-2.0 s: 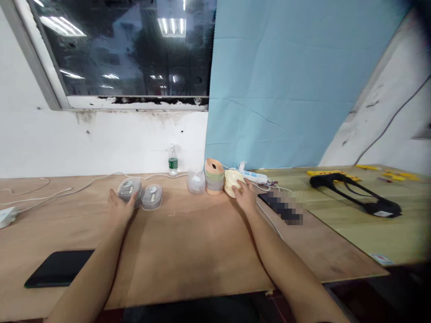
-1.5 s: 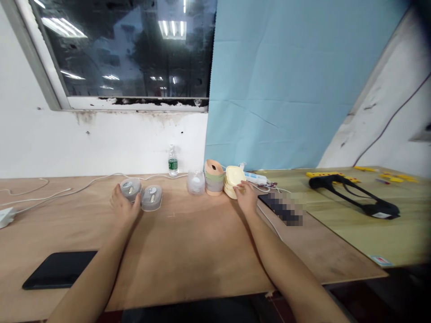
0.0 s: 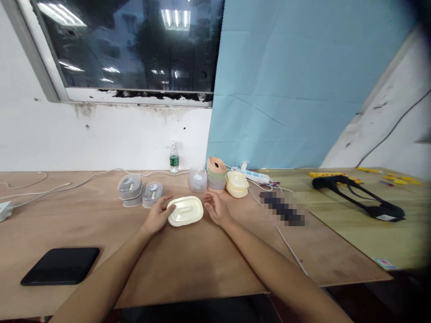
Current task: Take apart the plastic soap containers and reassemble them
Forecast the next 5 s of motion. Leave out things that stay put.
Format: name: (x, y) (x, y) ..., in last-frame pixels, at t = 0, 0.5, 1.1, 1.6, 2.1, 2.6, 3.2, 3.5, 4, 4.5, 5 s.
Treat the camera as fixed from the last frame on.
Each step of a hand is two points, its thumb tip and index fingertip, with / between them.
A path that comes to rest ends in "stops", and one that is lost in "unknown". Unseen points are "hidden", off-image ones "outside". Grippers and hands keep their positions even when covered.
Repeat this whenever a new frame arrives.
cream soap container base: (185, 211) (191, 222) (188, 221) (188, 226) (188, 226) (188, 226) (188, 230) (187, 233) (188, 228) stops
peach slotted soap tray: (216, 166) (216, 166) (208, 168) (192, 199) (190, 207) (189, 213) (189, 219) (189, 220) (189, 215) stops
left hand: (175, 204)/(173, 198) (181, 220)/(183, 213) (179, 215)/(179, 204) (182, 214)/(173, 192) (178, 210)/(178, 198) (178, 214)/(179, 203) (180, 219)/(178, 214) (180, 224)/(177, 217) (179, 219)/(179, 207) (179, 218)/(179, 210) (178, 215)/(179, 211)
right hand: (205, 204)/(204, 194) (221, 175)/(222, 169) (218, 174)/(215, 173) (210, 191)/(205, 187) (202, 199)/(206, 206) (200, 205)/(207, 212) (198, 209)/(209, 217) (199, 209)/(208, 218) (202, 205)/(209, 214) (200, 207)/(207, 216) (200, 202)/(206, 209)

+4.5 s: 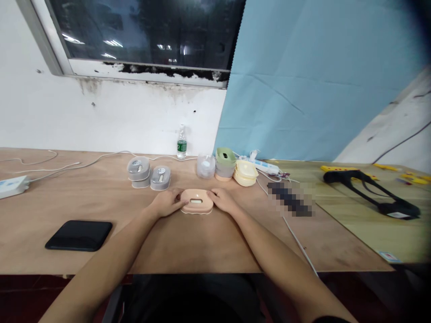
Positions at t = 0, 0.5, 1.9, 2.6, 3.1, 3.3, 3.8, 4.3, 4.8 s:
peach slotted soap tray: (197, 201) (195, 200) (195, 201) (195, 202) (197, 202) (196, 200) (191, 190) (167, 173) (166, 173)
clear soap container lid: (205, 165) (205, 165) (193, 181) (195, 196) (197, 197) (196, 197) (192, 187) (167, 169) (166, 169)
left hand: (187, 201)/(186, 193) (186, 198)/(186, 194) (180, 189)/(177, 176) (181, 192)/(183, 187) (186, 198)/(186, 188) (189, 215)/(188, 185) (186, 202)/(184, 179) (170, 183)/(157, 169) (167, 183)/(158, 169)
right hand: (207, 192)/(214, 201) (207, 187)/(213, 194) (208, 184)/(208, 189) (205, 191)/(214, 202) (206, 192)/(213, 202) (206, 192)/(212, 201) (210, 186)/(210, 197) (205, 195)/(207, 198) (205, 196)/(207, 199)

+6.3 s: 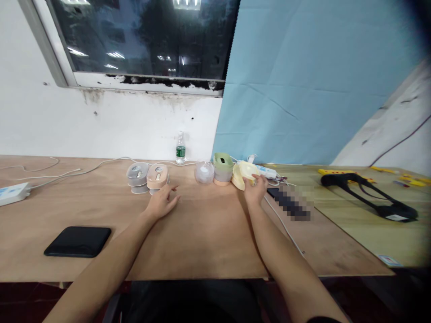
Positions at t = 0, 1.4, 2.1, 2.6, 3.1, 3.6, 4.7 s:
cream soap container base: (248, 170) (189, 207) (189, 207) (188, 207) (188, 208) (188, 208) (187, 213)
green slotted soap tray: (223, 161) (223, 161) (222, 161) (222, 161) (225, 160) (222, 161) (188, 198)
left hand: (178, 197)/(178, 187) (184, 204)/(185, 199) (184, 205)/(184, 199) (183, 207)/(184, 199) (183, 207)/(184, 199) (183, 207)/(183, 199) (180, 201)/(173, 176)
right hand: (246, 177)/(252, 175) (223, 175)/(230, 165) (216, 177)/(219, 165) (215, 178)/(216, 169) (218, 178)/(215, 171) (217, 178)/(214, 173) (193, 212)/(192, 203)

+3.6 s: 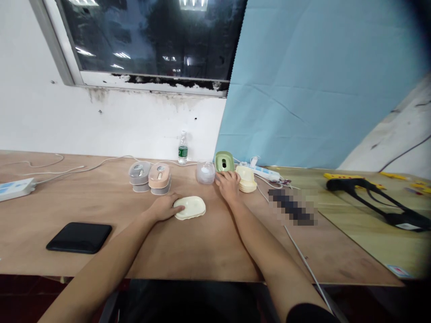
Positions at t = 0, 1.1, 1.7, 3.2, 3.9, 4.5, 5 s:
green slotted soap tray: (224, 162) (189, 198) (191, 201) stops
left hand: (184, 207)/(184, 199) (181, 201)/(175, 176) (182, 196)/(184, 191) (182, 219)/(187, 193) (181, 217)/(185, 191) (185, 219)/(184, 192) (186, 217)/(184, 191)
right hand: (220, 179)/(216, 174) (193, 213)/(192, 203) (202, 189)/(201, 189) (200, 192)/(202, 196) (199, 192)/(197, 194) (198, 192)/(200, 197) (208, 178)/(207, 175)

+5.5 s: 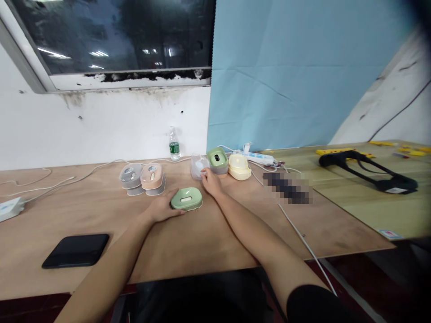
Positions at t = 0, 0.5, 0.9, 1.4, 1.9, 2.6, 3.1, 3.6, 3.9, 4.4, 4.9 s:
green slotted soap tray: (187, 199) (186, 197) (185, 198) (185, 197) (185, 196) (170, 175) (120, 166) (127, 170) stops
clear soap container lid: (199, 165) (198, 167) (186, 183) (185, 191) (185, 191) (169, 172) (118, 163) (126, 166) stops
left hand: (183, 213)/(179, 189) (182, 210)/(176, 185) (177, 199)/(172, 179) (179, 208)/(175, 188) (179, 210)/(173, 188) (167, 192)/(153, 169) (132, 177)/(102, 170) (134, 178)/(115, 172) (129, 177)/(105, 172) (165, 189)/(163, 181) (164, 189)/(164, 184)
right hand: (203, 175)/(201, 172) (204, 171)/(203, 173) (200, 173)/(201, 184) (195, 185)/(201, 196) (193, 187)/(202, 196) (203, 175)/(202, 186) (199, 178)/(200, 188) (207, 174)/(206, 180) (241, 165)/(250, 158) (237, 170)/(237, 169) (232, 167)/(238, 162)

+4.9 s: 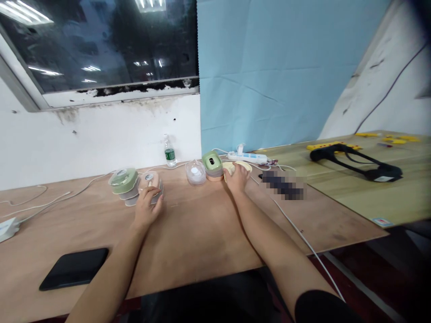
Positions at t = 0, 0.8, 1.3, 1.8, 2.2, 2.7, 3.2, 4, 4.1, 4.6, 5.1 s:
cream soap container base: (232, 168) (233, 164) (204, 160) (182, 199) (188, 208) (188, 209) (189, 211) (189, 211) (189, 211) (189, 211) (190, 215)
green slotted soap tray: (211, 161) (211, 161) (211, 161) (211, 161) (212, 161) (207, 157) (183, 184) (184, 192) (186, 194) (186, 201) (187, 206)
left hand: (161, 197)/(161, 191) (163, 198)/(163, 193) (165, 198)/(163, 189) (175, 205)/(169, 188) (181, 210)/(182, 202) (180, 209)/(177, 193) (172, 199)/(163, 183) (178, 207)/(171, 190) (179, 208)/(172, 192) (181, 216)/(175, 198) (180, 221)/(179, 199)
right hand: (227, 169)/(233, 164) (229, 171)/(226, 169) (213, 176)/(212, 173) (193, 188)/(190, 187) (215, 171)/(214, 162) (207, 173)/(214, 168) (192, 190)/(195, 195) (196, 178)/(198, 189) (197, 179)/(200, 191) (197, 186)/(204, 197) (193, 195)/(202, 200)

